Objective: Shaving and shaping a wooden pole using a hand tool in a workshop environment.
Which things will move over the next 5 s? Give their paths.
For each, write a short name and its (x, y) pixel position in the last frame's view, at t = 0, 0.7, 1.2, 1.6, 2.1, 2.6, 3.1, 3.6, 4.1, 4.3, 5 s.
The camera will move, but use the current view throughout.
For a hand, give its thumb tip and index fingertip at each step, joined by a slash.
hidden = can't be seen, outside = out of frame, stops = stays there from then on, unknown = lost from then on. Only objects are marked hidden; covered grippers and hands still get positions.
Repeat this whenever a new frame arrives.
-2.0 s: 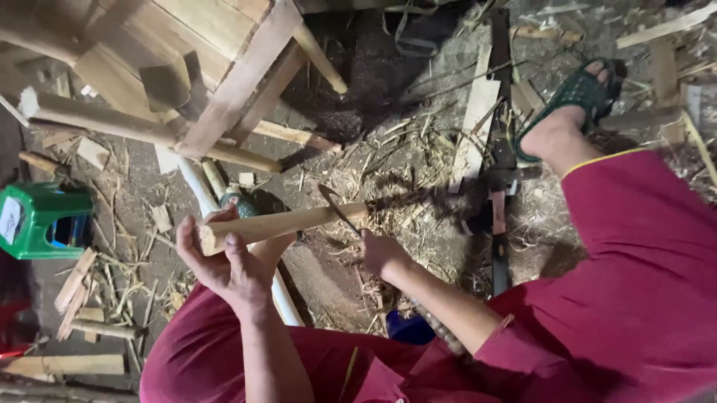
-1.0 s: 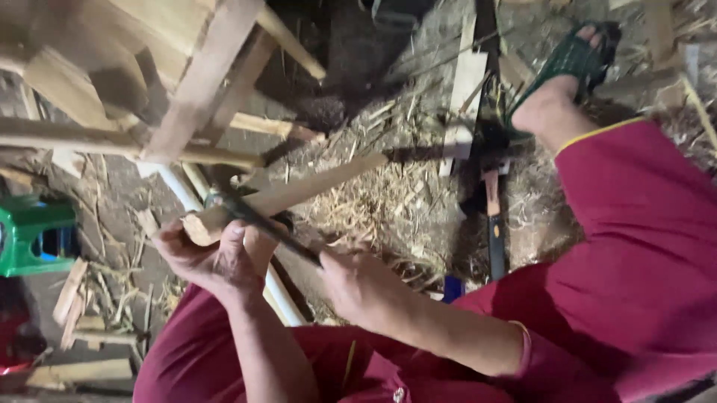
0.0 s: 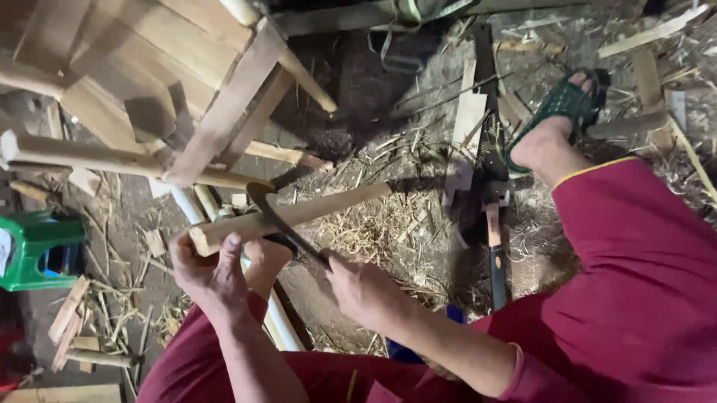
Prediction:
peeled wooden pole: (294, 214) (301, 216) (305, 219) (305, 221) (303, 224) (308, 227) (305, 226) (299, 223) (302, 224) (305, 225) (310, 222)
curved billhook knife: (319, 260) (372, 234) (353, 244) (305, 286) (309, 291) (339, 260) (373, 238) (357, 246) (334, 261) (371, 243) (338, 252)
left hand: (239, 235)/(208, 233) (237, 254)/(202, 228) (240, 249)/(205, 225) (239, 255)/(212, 228) (247, 256)/(215, 239) (250, 266)/(218, 243) (245, 263)/(214, 242) (234, 254)/(189, 234) (237, 255)/(201, 232) (240, 256)/(205, 226) (248, 255)/(209, 228)
right hand: (332, 274)/(331, 252) (380, 252)/(367, 224) (370, 268)/(361, 268) (317, 300)/(317, 283) (323, 303)/(314, 276) (363, 283)/(350, 258) (381, 251)/(374, 239) (372, 269)/(351, 233) (352, 277)/(347, 260) (379, 256)/(371, 232) (357, 274)/(352, 267)

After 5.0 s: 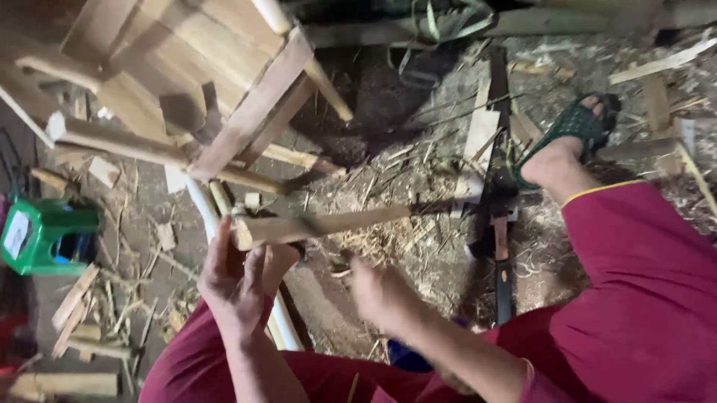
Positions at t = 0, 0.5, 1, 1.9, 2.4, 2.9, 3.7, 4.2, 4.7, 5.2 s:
peeled wooden pole: (323, 224) (319, 229) (317, 227) (309, 225) (311, 234) (300, 238) (306, 251) (324, 268) (323, 262) (321, 246)
curved billhook knife: (345, 256) (385, 244) (393, 246) (331, 267) (352, 264) (359, 267) (401, 271) (427, 265) (355, 282) (378, 270)
left hand: (262, 252)/(227, 222) (268, 251)/(230, 220) (252, 255)/(222, 225) (269, 240)/(242, 212) (271, 222)/(271, 209) (274, 233)/(266, 233) (257, 236)/(258, 225) (240, 251)/(213, 243) (216, 266)/(235, 263) (202, 273)/(214, 272)
right hand: (362, 279)/(357, 272) (390, 252)/(389, 258) (400, 260)/(397, 247) (344, 284)/(340, 265) (370, 285)/(368, 270) (374, 287)/(370, 279) (392, 264)/(387, 254) (417, 276)/(417, 276) (379, 289)/(373, 288) (395, 285)/(390, 282)

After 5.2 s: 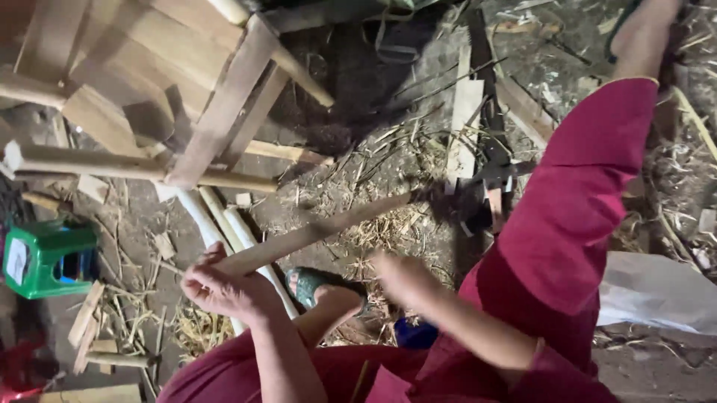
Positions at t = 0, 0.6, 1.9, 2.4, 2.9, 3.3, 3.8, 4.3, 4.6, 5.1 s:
peeled wooden pole: (308, 234) (301, 248) (333, 292) (328, 318) (293, 375) (293, 379) (268, 375) (283, 345) (287, 344) (285, 355)
curved billhook knife: (367, 257) (405, 249) (415, 233) (398, 298) (386, 288) (359, 336) (431, 255) (334, 352) (332, 367) (335, 362)
left hand: (189, 268)/(201, 267) (204, 270)/(180, 267) (338, 252)/(372, 244) (330, 331)/(348, 304) outside/(308, 362) outside/(304, 381) outside/(279, 379) (283, 392)/(289, 363) (276, 394)/(286, 372) outside/(291, 354)
right hand: (385, 270)/(380, 269) (409, 271)/(409, 267) (412, 245)/(416, 247) (410, 317)/(397, 296) (385, 304)/(395, 300) (363, 343)/(370, 347) (409, 236)/(406, 245) (334, 352)/(318, 352) (334, 356)/(325, 360) (355, 378)/(339, 367)

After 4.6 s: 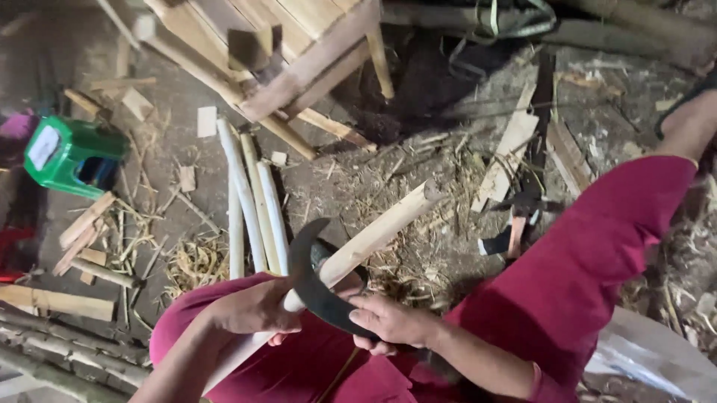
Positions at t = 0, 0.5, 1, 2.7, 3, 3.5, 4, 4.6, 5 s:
peeled wooden pole: (314, 289) (308, 299) (296, 310) (271, 304) (275, 304) (274, 306) (268, 298) (281, 286) (278, 288)
curved billhook knife: (350, 320) (355, 316) (384, 307) (406, 274) (343, 324) (363, 311) (340, 327) (341, 323) (420, 260)
left hand: (295, 328)/(306, 313) (291, 342)/(312, 300) (277, 342)/(311, 299) (275, 324)/(301, 296) (282, 334)/(293, 309) (277, 319)/(296, 302) (275, 317)/(287, 289) (295, 301)/(302, 300) (288, 306)/(299, 289)
right hand: (355, 311)/(344, 313) (371, 335)/(358, 321) (397, 300)/(394, 308) (390, 272)/(371, 263) (350, 319)/(341, 322) (380, 312)/(366, 313) (355, 318)/(343, 318) (349, 317)/(346, 319) (412, 256)/(401, 253)

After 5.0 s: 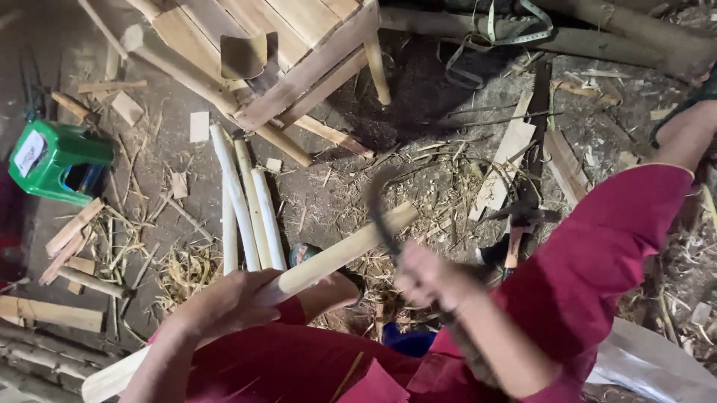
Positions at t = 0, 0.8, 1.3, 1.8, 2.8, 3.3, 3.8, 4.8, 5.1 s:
peeled wooden pole: (260, 297) (300, 259) (286, 255) (289, 265) (266, 274) (285, 273) (257, 270) (268, 279) (259, 286)
curved billhook knife: (406, 265) (363, 296) (462, 244) (376, 285) (383, 282) (396, 290) (493, 251) (360, 302) (525, 243)
left hand: (270, 316)/(282, 296) (317, 275)/(314, 271) (282, 269)/(295, 265) (315, 271)/(326, 260) (308, 274)/(326, 259) (325, 273)/(337, 260) (296, 270)/(304, 264) (309, 297)/(313, 292) (292, 292)/(313, 281)
right hand: (398, 262)/(386, 258) (365, 293)/(357, 293) (456, 229)/(445, 225) (375, 282)/(367, 279) (384, 283)/(379, 283) (390, 284)/(377, 283) (487, 239)/(476, 231) (362, 302)/(350, 295) (511, 224)/(507, 226)

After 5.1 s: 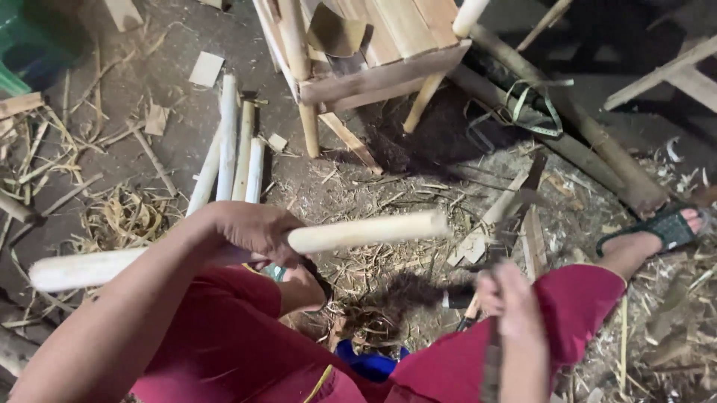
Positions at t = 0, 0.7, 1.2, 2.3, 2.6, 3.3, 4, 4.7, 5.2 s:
peeled wooden pole: (247, 247) (253, 241) (267, 236) (318, 230) (282, 225) (274, 237) (282, 236) (273, 233) (282, 230)
curved billhook knife: (495, 280) (423, 267) (359, 292) (351, 280) (438, 263) (455, 265) (468, 268) (374, 280) (384, 288)
left hand: (285, 265)/(305, 260) (311, 257)/(306, 251) (302, 256)/(304, 251) (328, 241)/(316, 261) (254, 227)/(280, 223) (310, 259)/(330, 234) (309, 262)/(319, 242) (322, 240)/(319, 242) (338, 232)/(327, 243)
right hand: (490, 261)/(483, 262) (430, 251)/(426, 238) (363, 292)/(352, 287) (359, 292)/(354, 292) (431, 258)/(417, 228) (456, 244)/(452, 244) (470, 256)/(460, 249) (370, 283)/(364, 275) (389, 279)/(366, 236)

